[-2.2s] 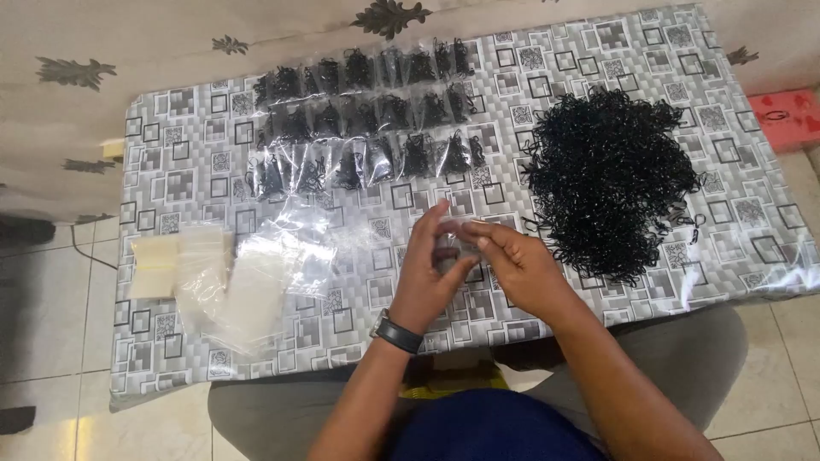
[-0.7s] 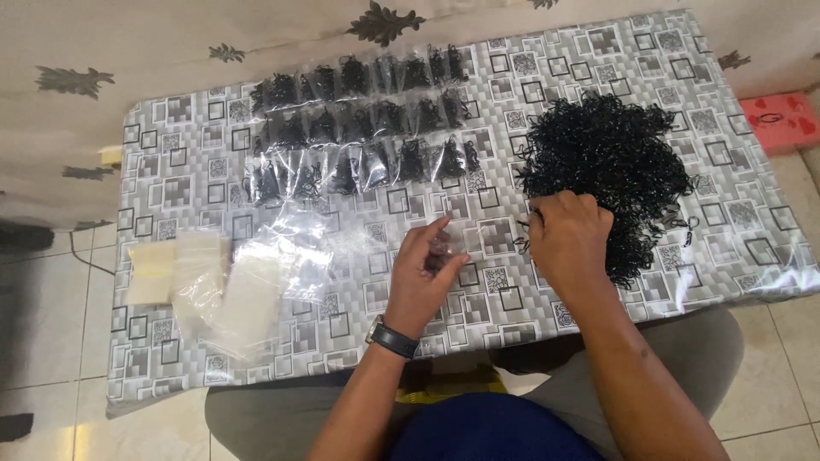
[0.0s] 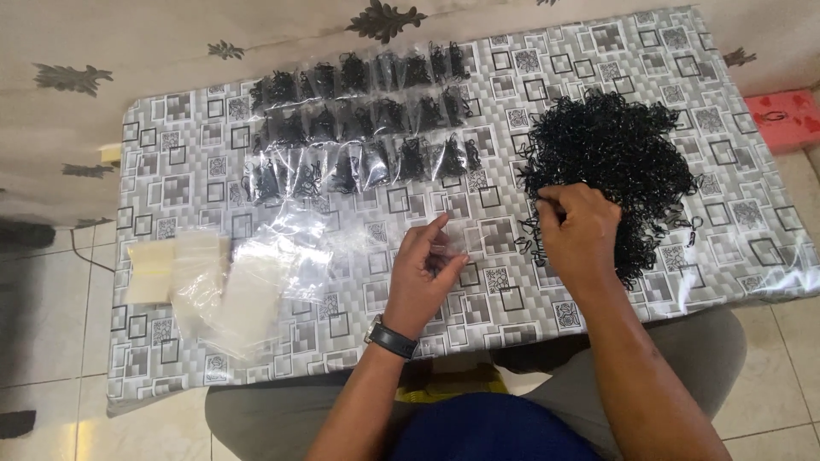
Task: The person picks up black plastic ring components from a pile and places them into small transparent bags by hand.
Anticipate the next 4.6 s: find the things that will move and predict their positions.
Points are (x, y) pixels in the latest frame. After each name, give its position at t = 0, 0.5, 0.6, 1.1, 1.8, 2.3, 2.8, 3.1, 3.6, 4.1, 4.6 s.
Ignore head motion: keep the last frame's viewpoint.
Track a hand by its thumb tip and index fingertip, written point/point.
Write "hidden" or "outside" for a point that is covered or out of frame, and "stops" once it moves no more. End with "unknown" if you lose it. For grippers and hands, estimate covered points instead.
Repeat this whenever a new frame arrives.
pinch of black plastic rings: (542, 196) (469, 222) (472, 220) (475, 216) (493, 205) hidden hidden hidden hidden hidden hidden
pinch of black plastic rings: hidden hidden hidden hidden hidden hidden hidden (578, 217) (505, 225) (475, 233) (488, 209)
left hand: (465, 260)/(445, 215) (474, 268)/(458, 221) (474, 268)/(461, 220) (475, 269)/(461, 221) (472, 267)/(458, 220) (472, 266)/(457, 222) (470, 265)/(454, 220) (473, 266)/(457, 221) (477, 272)/(461, 222) (475, 272)/(458, 220) (466, 253)/(456, 218)
right hand: (540, 204)/(540, 196) (477, 225)/(476, 214) (481, 226)/(480, 214) (480, 223)/(481, 213) (505, 212)/(497, 203) (472, 248)/(458, 217) (560, 224)/(571, 201) (575, 223)/(578, 216) (505, 233)/(505, 221) (484, 234)/(479, 231) (494, 223)/(483, 221)

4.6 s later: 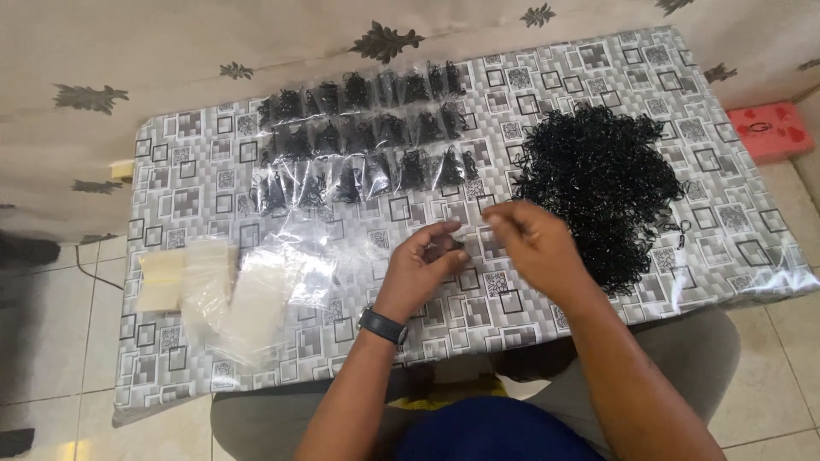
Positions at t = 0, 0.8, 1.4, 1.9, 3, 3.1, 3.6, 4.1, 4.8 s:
pinch of black plastic rings: (486, 215) (474, 221) (469, 227) hidden hidden hidden hidden hidden hidden
left hand: (466, 258)/(456, 225) (470, 260)/(471, 241) (474, 265)/(466, 232) (467, 255)/(461, 231) (472, 269)/(471, 240) (473, 269)/(470, 240) (471, 266)/(466, 238) stops
right hand: (492, 228)/(481, 227) (480, 225)/(474, 217) (481, 227)/(467, 221) (485, 269)/(489, 248) (480, 235)/(473, 232) (486, 233)/(478, 230) (494, 225)/(483, 222) (485, 277)/(491, 267) (505, 251)/(507, 242)

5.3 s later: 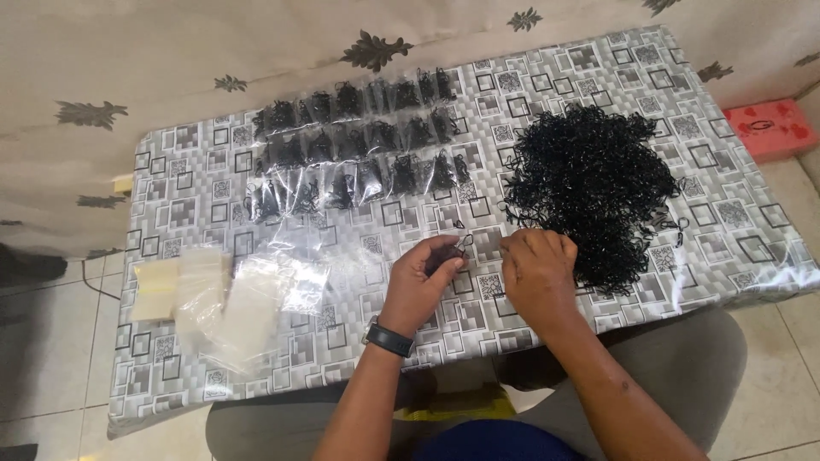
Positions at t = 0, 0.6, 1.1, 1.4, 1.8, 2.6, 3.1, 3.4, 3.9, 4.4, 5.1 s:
small clear plastic bag: (443, 255) (438, 255) (432, 249) (429, 246) (422, 244) (470, 259) (469, 258) (436, 245) (432, 239) (432, 238) (448, 248)
pinch of black plastic rings: (504, 247) (506, 248) (514, 249) (501, 246) (499, 241) (512, 213) (492, 235) hidden hidden hidden hidden
left hand: (459, 260)/(456, 236) (458, 260)/(451, 234) (448, 254)/(444, 230) (442, 248)/(438, 226) (424, 240)/(422, 222) (493, 270)/(489, 238) (488, 270)/(480, 236) (453, 242)/(447, 221) (445, 236)/(436, 214) (443, 236)/(434, 215) (471, 252)/(456, 227)
right hand: (507, 250)/(500, 247) (507, 246)/(508, 232) (529, 260)/(526, 247) (506, 239)/(507, 240) (453, 283)/(449, 263) (519, 224)/(514, 216) (505, 235)/(492, 234) (488, 257)/(479, 248) (490, 243)/(490, 244) (447, 307)/(452, 282) (548, 208)/(540, 199)

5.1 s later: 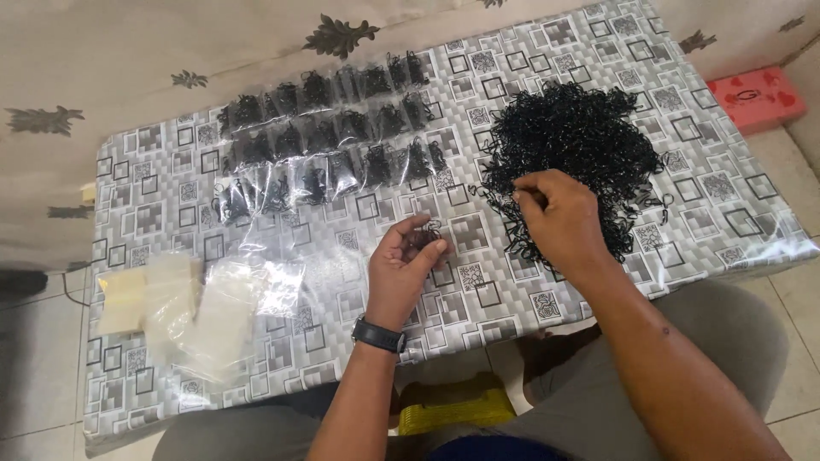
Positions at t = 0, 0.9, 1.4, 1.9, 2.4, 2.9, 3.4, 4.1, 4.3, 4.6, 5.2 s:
small clear plastic bag: (420, 241) (441, 246) (442, 243) stops
pinch of black plastic rings: (518, 192) (464, 220) (460, 224) (453, 228) hidden hidden hidden hidden hidden hidden hidden
left hand: (444, 244)/(427, 219) (461, 252)/(448, 225) (461, 253)/(449, 224) (458, 248)/(447, 224) (453, 248)/(450, 230) (456, 246)/(458, 233) (458, 249)/(460, 238) (451, 245)/(456, 234) stops
right hand: (523, 193)/(514, 184) (477, 222)/(467, 217) (482, 217)/(465, 213) (466, 232)/(459, 207) (461, 226)/(447, 225) (454, 224)/(447, 246) (463, 222)/(451, 246) (452, 233)/(449, 248) stops

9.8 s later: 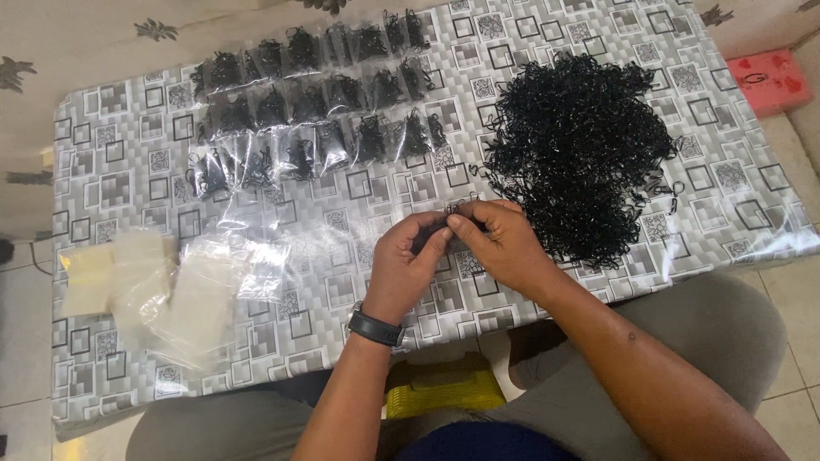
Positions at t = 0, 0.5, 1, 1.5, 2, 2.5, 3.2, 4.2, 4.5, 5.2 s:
left hand: (445, 229)/(450, 216) (444, 229)/(451, 216) (444, 228)/(450, 216) (446, 228)/(451, 216) (445, 229)/(450, 216) (444, 230)/(451, 217) (446, 229)/(451, 217) (439, 228)/(442, 216) (433, 224)/(433, 212) (432, 231)/(428, 212)
right hand: (452, 214)/(448, 229) (453, 216)/(450, 231) (452, 215)/(449, 230) (452, 215)/(451, 230) (453, 216)/(449, 231) (453, 218)/(451, 229) (454, 217)/(453, 229) (454, 210)/(448, 228) (457, 211)/(447, 236) (447, 240)/(445, 233)

